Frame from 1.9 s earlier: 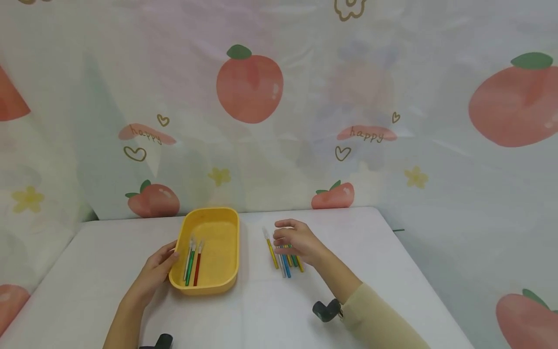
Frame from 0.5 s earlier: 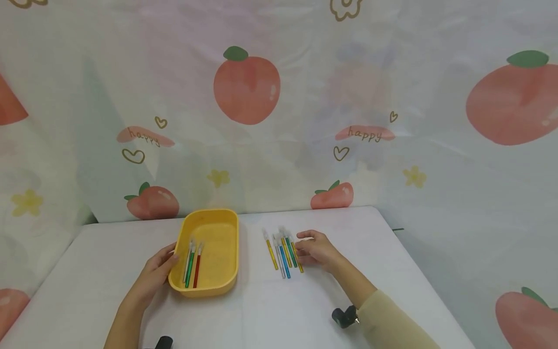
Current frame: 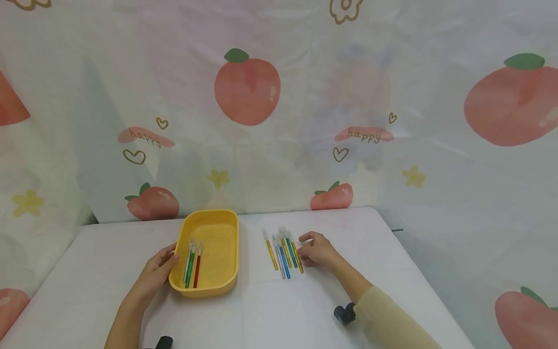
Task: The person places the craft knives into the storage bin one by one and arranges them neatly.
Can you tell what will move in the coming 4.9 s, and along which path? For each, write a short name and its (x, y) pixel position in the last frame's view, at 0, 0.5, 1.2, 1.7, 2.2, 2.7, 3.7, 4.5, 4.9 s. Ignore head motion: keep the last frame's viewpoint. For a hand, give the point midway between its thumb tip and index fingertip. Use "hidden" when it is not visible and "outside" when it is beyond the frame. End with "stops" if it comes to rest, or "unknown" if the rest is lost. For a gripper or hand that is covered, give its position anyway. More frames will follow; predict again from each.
gold craft knife: (296, 255) (297, 255) (299, 251) (283, 245) (266, 244) (251, 245) (222, 246) (203, 253) (200, 254)
right hand: (307, 245) (305, 248) (306, 245) (291, 240) (274, 240) (258, 240) (231, 244) (212, 250) (210, 250)

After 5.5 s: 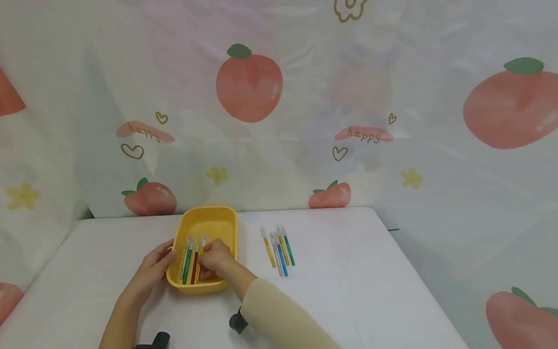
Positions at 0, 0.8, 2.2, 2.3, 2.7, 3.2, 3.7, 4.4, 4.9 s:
right hand: (212, 255) (210, 255) (252, 233) (258, 233) (279, 234) (297, 235) (301, 241) stops

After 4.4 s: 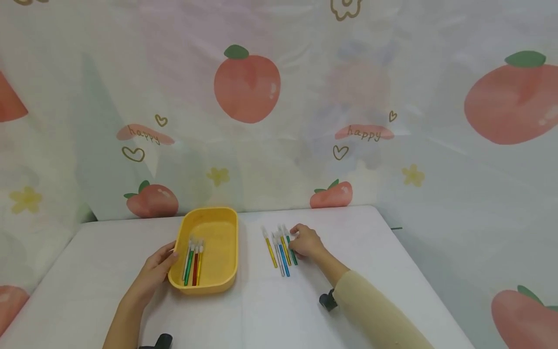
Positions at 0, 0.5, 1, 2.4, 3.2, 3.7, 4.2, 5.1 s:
green craft knife: (290, 246) (295, 245) (291, 242) (238, 241) (217, 244) (207, 247) (199, 256) (201, 263)
right hand: (300, 238) (302, 238) (298, 237) (247, 240) (225, 243) (215, 245) (210, 254) (213, 262)

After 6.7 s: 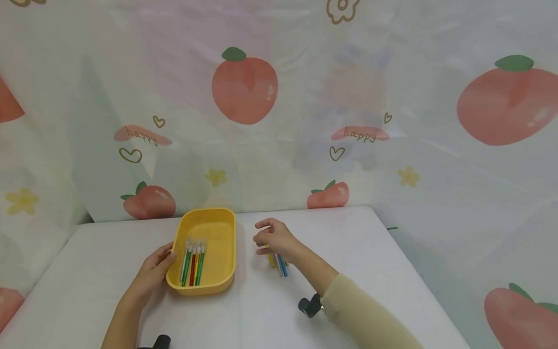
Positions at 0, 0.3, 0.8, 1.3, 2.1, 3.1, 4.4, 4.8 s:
gold craft knife: (282, 247) (282, 247) (282, 247) (282, 247) (289, 245) (274, 244) (232, 241) (224, 244)
right hand: (264, 232) (280, 233) (294, 233) (295, 240) (296, 239) (282, 236) (239, 238) (233, 240)

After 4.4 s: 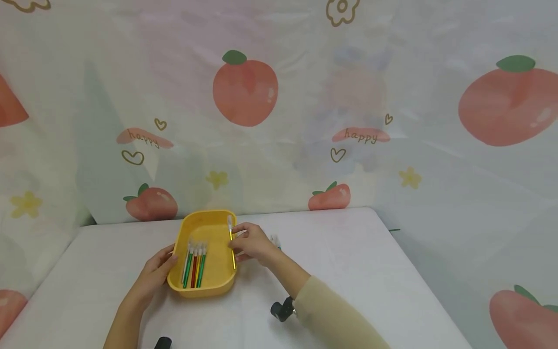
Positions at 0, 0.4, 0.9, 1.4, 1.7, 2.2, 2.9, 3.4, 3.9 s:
gold craft knife: (232, 242) (225, 245) (216, 246) (212, 248) (207, 251) (208, 261) (206, 265) stops
right hand: (240, 239) (234, 242) (224, 242) (220, 244) (217, 245) (222, 251) (221, 254) (220, 241) (233, 234)

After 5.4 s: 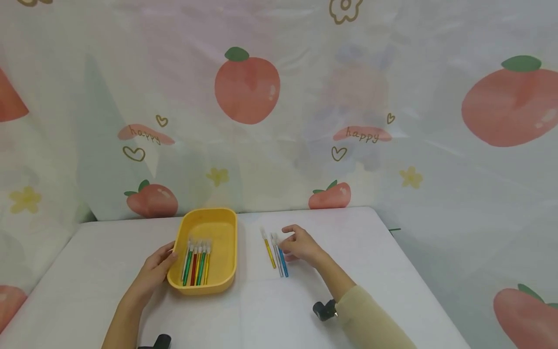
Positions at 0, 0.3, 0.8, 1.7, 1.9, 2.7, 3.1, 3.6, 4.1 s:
blue craft knife: (282, 256) (282, 256) (282, 256) (287, 257) (280, 256) (249, 251) (237, 246) (227, 244) (221, 243)
right hand: (290, 237) (290, 243) (289, 245) (292, 246) (285, 245) (256, 240) (245, 238) (235, 236) (230, 235)

